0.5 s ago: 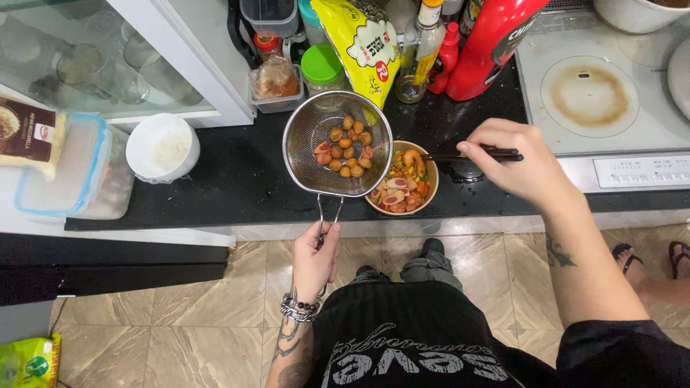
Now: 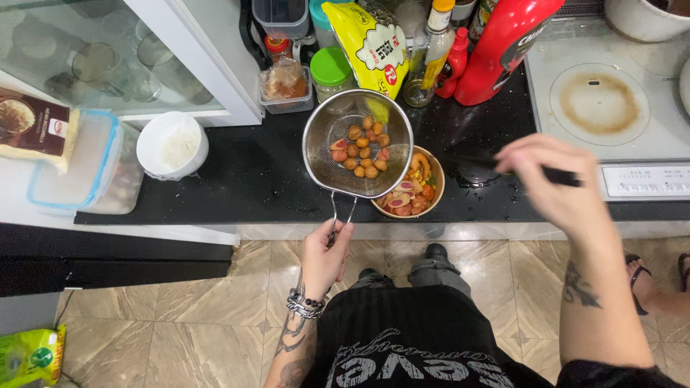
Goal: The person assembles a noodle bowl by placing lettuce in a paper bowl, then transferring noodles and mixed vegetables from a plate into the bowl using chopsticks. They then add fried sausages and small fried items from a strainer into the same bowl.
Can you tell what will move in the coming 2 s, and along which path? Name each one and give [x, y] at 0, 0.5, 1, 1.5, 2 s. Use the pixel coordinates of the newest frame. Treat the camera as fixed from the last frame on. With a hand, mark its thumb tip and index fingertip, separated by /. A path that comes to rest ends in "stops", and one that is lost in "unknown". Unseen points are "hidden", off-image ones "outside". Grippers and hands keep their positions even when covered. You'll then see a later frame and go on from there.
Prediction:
metal mesh strainer: [357, 144] [376, 146] [351, 144] [352, 141] [362, 140]
pair of black chopsticks: [515, 169] [468, 170] [524, 168] [504, 160] [439, 165]
small round fried ball: hidden [391, 161] [426, 170] hidden hidden
left hand: [350, 226]/[352, 237] [368, 231]/[364, 238] [360, 227]/[358, 234] [360, 225]/[358, 233] [366, 226]/[364, 232]
right hand: [514, 154]/[506, 164] [479, 160]/[476, 167] [538, 148]/[528, 160] [516, 143]/[502, 160] [447, 155]/[444, 159]

